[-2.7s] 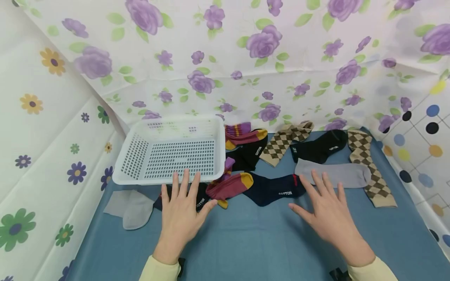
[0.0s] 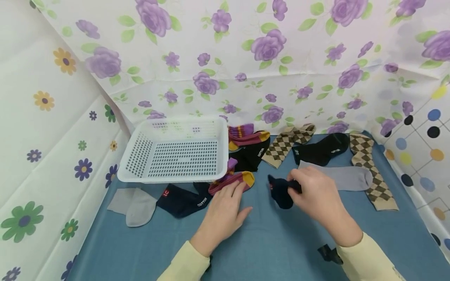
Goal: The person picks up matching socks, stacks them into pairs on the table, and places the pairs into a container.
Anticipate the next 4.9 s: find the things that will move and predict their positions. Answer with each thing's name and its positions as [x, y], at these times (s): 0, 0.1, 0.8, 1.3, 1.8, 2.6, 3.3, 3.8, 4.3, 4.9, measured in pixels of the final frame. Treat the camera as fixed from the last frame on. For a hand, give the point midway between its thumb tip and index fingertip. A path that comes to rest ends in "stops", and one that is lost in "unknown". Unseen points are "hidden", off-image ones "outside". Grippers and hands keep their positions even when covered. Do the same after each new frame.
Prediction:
navy COTTON sock with red marks: [282, 192] [274, 195] [270, 202] [261, 198] [265, 206] [272, 213] stops
left hand: [246, 195] [252, 193] [246, 204] [228, 191] [230, 195] [238, 202] [236, 201] [236, 200] [250, 210] [249, 212]
right hand: [285, 184] [281, 188] [282, 196] [288, 195] [297, 196] [300, 203] [298, 205] [298, 201] [279, 208] [280, 207]

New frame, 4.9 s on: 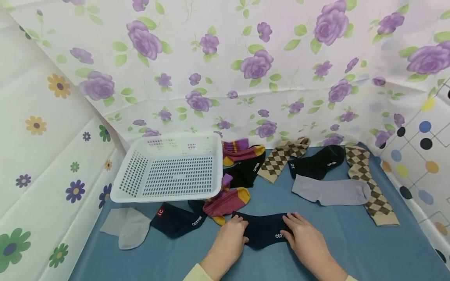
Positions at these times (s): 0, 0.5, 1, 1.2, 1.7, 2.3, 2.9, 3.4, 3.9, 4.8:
navy COTTON sock with red marks: [179, 220] [179, 220] [179, 220] [179, 220] [179, 220] [184, 222] [186, 225] hidden [215, 212] [257, 229]
left hand: [245, 229] [244, 231] [215, 212] [195, 212] [171, 210] [173, 215] [174, 214] [181, 206] [207, 191] [246, 207]
right hand: [277, 223] [277, 225] [276, 226] [277, 225] [288, 215] [291, 217] [290, 217] [291, 217] [288, 216] [270, 210]

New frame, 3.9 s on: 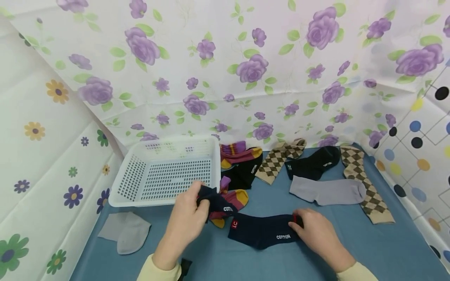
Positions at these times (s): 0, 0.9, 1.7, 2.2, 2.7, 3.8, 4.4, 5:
navy COTTON sock with red marks: [216, 203] [255, 224] [261, 220] [262, 216] [261, 213] [269, 227] [269, 228] [266, 230]
left hand: [205, 193] [244, 207] [243, 207] [234, 208] [229, 205] [235, 218] [237, 221] [233, 221]
right hand: [286, 217] [269, 211] [271, 219] [283, 204] [290, 197] [298, 209] [297, 214] [293, 215]

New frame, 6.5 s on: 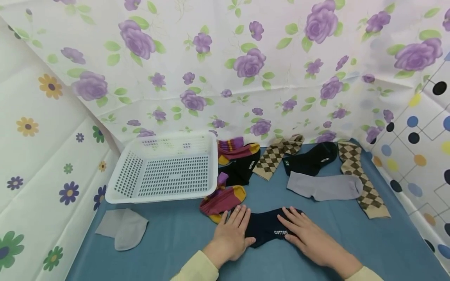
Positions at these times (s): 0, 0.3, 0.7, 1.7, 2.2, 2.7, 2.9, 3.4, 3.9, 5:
navy COTTON sock with red marks: [266, 226] [267, 225] [266, 224] [265, 224] [266, 224] [265, 225] [263, 221] [248, 212] [218, 191] [167, 167]
left hand: [250, 222] [254, 225] [253, 227] [235, 218] [237, 220] [236, 216] [234, 214] [220, 203] [190, 183] [144, 164]
right hand: [277, 225] [276, 223] [281, 222] [289, 211] [291, 217] [289, 217] [290, 213] [282, 207] [254, 184] [197, 160]

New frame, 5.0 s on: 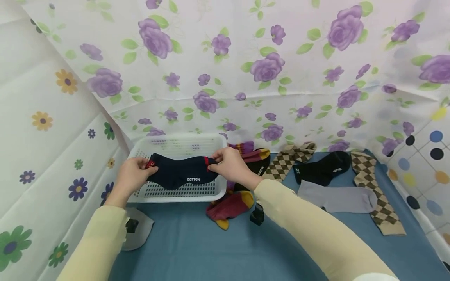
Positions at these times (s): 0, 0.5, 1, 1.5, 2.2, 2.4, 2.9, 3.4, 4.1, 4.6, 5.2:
navy COTTON sock with red marks: [181, 171] [180, 169] [180, 173] [181, 176] [180, 180] [181, 181] [190, 180] stops
maroon, purple and yellow striped sock: [229, 206] [229, 206] [229, 206] [229, 206] [229, 206] [229, 206] [229, 206] [229, 206] [229, 206] [244, 201] [252, 212]
left hand: [153, 164] [156, 166] [156, 171] [157, 174] [154, 172] [156, 171] [187, 166] [214, 198] [227, 211] [229, 212] [230, 216]
right hand: [207, 162] [206, 159] [205, 168] [204, 169] [201, 166] [202, 162] [229, 165] [263, 194] [278, 220] [281, 223] [283, 225]

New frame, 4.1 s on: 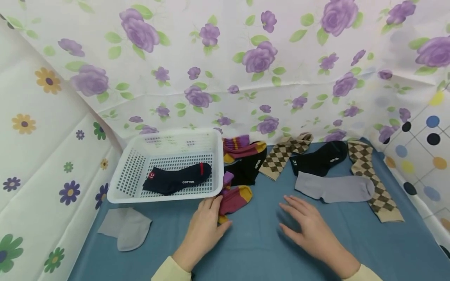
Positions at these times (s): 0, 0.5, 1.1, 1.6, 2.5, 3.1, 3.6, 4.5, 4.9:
maroon, purple and yellow striped sock: [233, 199] [239, 198] [247, 210] [261, 204] [272, 221] [268, 208] [275, 206] [273, 227] [272, 228]
left hand: [224, 207] [227, 208] [227, 212] [245, 206] [259, 214] [245, 209] [229, 214] [216, 215] [214, 225]
right hand: [276, 214] [279, 216] [281, 218] [277, 215] [264, 212] [289, 194] [304, 190] [307, 214] [303, 222]

